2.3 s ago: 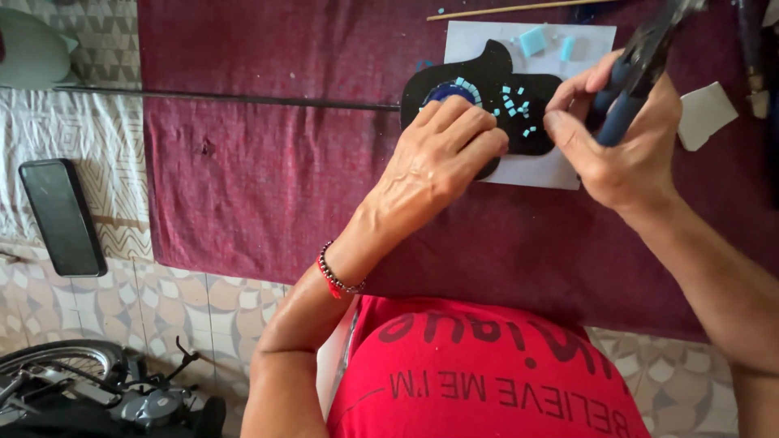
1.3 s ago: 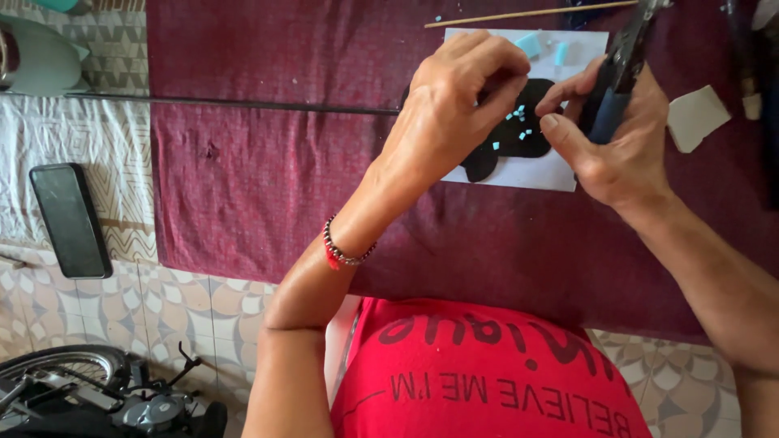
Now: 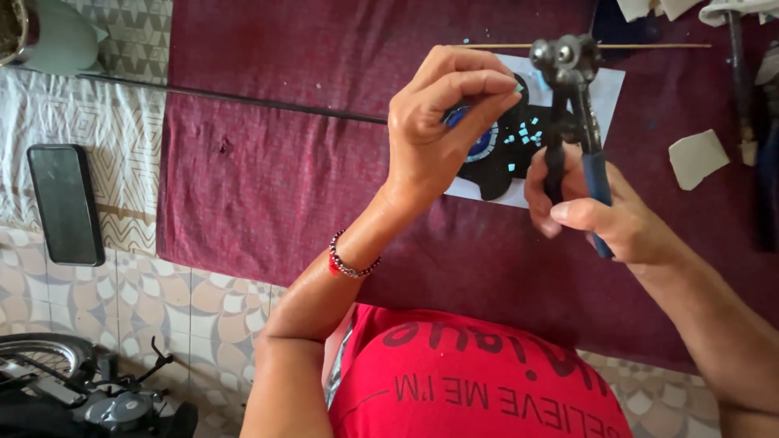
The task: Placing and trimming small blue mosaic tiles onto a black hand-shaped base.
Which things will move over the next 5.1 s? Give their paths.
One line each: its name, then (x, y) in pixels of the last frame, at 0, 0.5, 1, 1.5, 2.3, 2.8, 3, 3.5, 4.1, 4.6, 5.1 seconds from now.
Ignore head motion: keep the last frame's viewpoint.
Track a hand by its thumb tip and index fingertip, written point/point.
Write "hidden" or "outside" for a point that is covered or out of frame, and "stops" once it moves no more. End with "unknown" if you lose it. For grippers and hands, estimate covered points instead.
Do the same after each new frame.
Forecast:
wheeled tile nippers with blue handles: (573, 128) (557, 140) (553, 138) (553, 137) (555, 139) (549, 138) (552, 136) (556, 144) stops
small light blue mosaic tile: (519, 88) (511, 80) (508, 81) (509, 80) (510, 82) (507, 82) (508, 83) (511, 84) (473, 105) (447, 118) (445, 122)
left hand: (515, 93)/(510, 88) (507, 81)/(506, 81) (504, 81)/(501, 83) (505, 84)/(503, 82) (504, 89)/(501, 86) (500, 88)/(499, 88) (503, 89)/(502, 88) (501, 98)/(501, 90) (435, 109)/(437, 110) (442, 117)/(445, 113) (422, 90)/(441, 91)
right hand: (555, 209)/(539, 183) (557, 225)/(542, 214) (557, 221)/(554, 214) (552, 220)/(547, 217) (558, 230)/(536, 215) (540, 212)/(542, 218) (538, 209)/(538, 210) (552, 226)/(526, 207) (562, 214)/(537, 193) stops

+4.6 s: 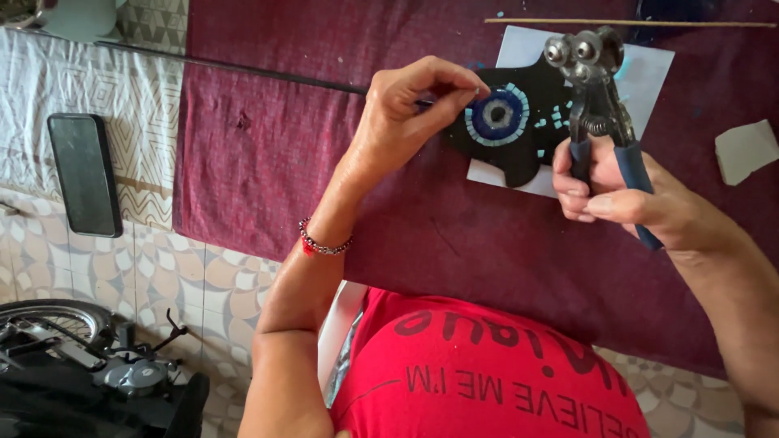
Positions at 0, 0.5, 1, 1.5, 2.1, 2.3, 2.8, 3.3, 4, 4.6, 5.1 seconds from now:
small light blue mosaic tile: (478, 95) (476, 99) (473, 102) stops
left hand: (472, 93)/(477, 89) (453, 63)/(474, 65) (470, 88)/(482, 82) (472, 93)/(473, 96) (466, 99)/(476, 99) (448, 103)/(481, 94) (452, 105)/(463, 55) (441, 105)/(448, 42) (445, 112)/(471, 61) (434, 110)/(455, 46) (438, 113)/(466, 52)

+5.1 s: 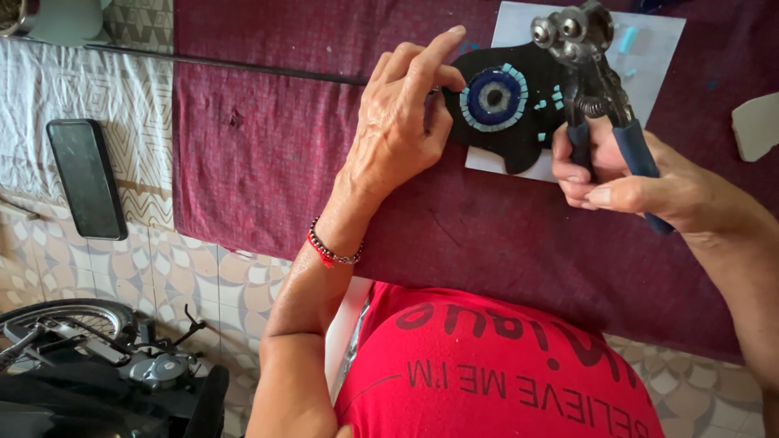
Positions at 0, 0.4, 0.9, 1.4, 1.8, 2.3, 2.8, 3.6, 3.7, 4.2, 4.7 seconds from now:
wheeled tile nippers with blue handles: (594, 106) (693, 77) (705, 57) (686, 67) (696, 63) (688, 68) (694, 67) (690, 70) (688, 69) stops
small light blue mosaic tile: hidden hidden hidden hidden (611, 79) (604, 85) (603, 91) (568, 65) (563, 62) (579, 65) hidden
left hand: (432, 98)/(456, 32) (430, 92)/(464, 36) (558, 99)/(558, 101) (552, 97)/(551, 100) (600, 82)/(604, 81) (580, 97)/(600, 82) (598, 99)/(599, 94) (567, 84)/(583, 68) (557, 72)/(575, 52) (547, 73)/(579, 34) (533, 57)/(547, 32)
right hand: (591, 200)/(568, 174) (655, 186)/(629, 152) (643, 149)/(646, 109) (631, 163)/(657, 159) (609, 134)/(637, 107) (603, 142)/(621, 104) (611, 137)/(639, 93) (601, 137)/(634, 101) (602, 138)/(637, 102) (603, 140)/(624, 106) (599, 141)/(624, 104)

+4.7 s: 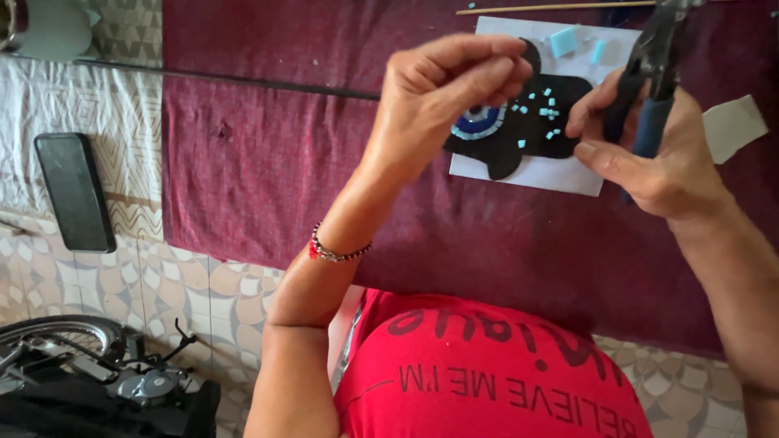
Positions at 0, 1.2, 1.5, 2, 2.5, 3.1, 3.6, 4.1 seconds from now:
wheeled tile nippers with blue handles: (648, 80) (640, 90) (640, 88) (637, 89) stops
left hand: (506, 68)/(519, 45) (444, 86)/(452, 82) (442, 89)/(450, 85) (440, 91)/(448, 95) (439, 89)/(448, 95) (424, 95)/(433, 59) (430, 97)/(430, 48) (430, 97)/(428, 48)
right hand: (574, 147)/(595, 112) (577, 160)/(596, 111) (576, 159)/(595, 114) (575, 161)/(590, 117) (573, 162)/(589, 123) (578, 164)/(590, 120) (582, 165)/(587, 132) (583, 169)/(588, 131)

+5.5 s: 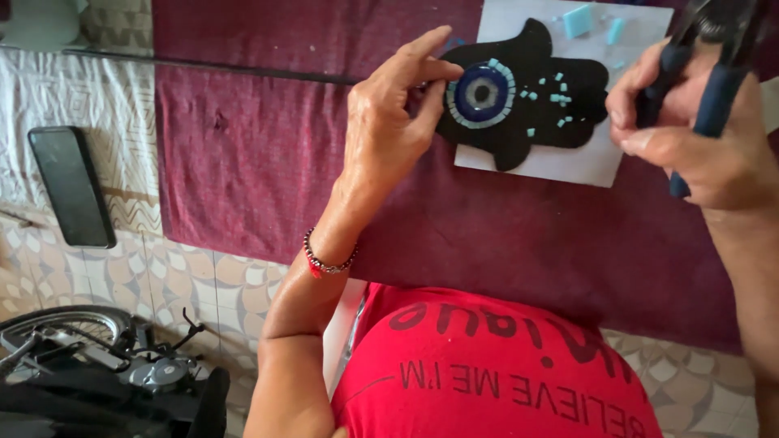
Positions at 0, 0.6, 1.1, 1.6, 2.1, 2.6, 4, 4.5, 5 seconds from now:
wheeled tile nippers with blue handles: (706, 51) (758, 54) (742, 56) (670, 73) (645, 68) (649, 80) (607, 39) (631, 23) (625, 17)
left hand: (436, 83)/(444, 32) (528, 93)/(570, 54) (555, 84)/(588, 61) (518, 62)/(502, 42) (517, 78)/(507, 45) (454, 45)/(445, 23) (453, 52)/(454, 45) (451, 33)/(445, 31) (456, 34)/(449, 31)
right hand: (627, 135)/(641, 87) (660, 96)/(697, 58) (653, 107)/(687, 60) (588, 121)/(629, 94) (564, 125)/(606, 89) (573, 137)/(609, 99) (570, 110)/outside (594, 76)/outside (643, 36)/(625, 11)

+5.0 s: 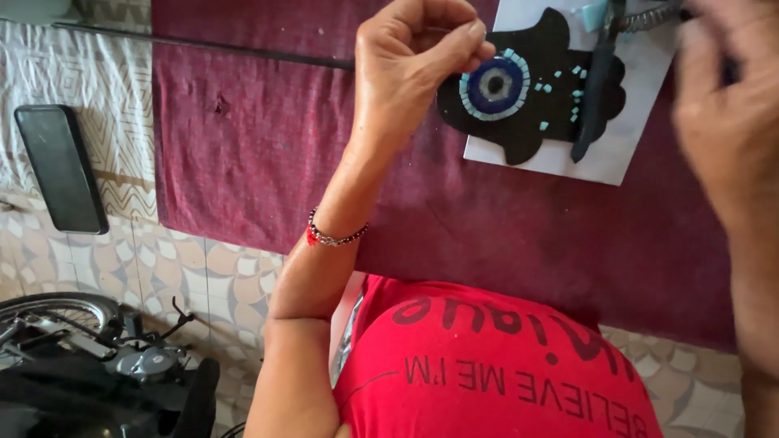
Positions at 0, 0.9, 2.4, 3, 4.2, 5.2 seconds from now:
left hand: (479, 28)/(472, 25) (458, 25)/(437, 14) (438, 78)/(438, 21) (442, 74)/(437, 3) (441, 64)/outside (471, 8)/outside
right hand: (666, 38)/(649, 12) (464, 18)/(480, 10) (462, 58)/(468, 53) (504, 38)/(476, 44) (524, 24)/(481, 28) (476, 8)/(489, 9)

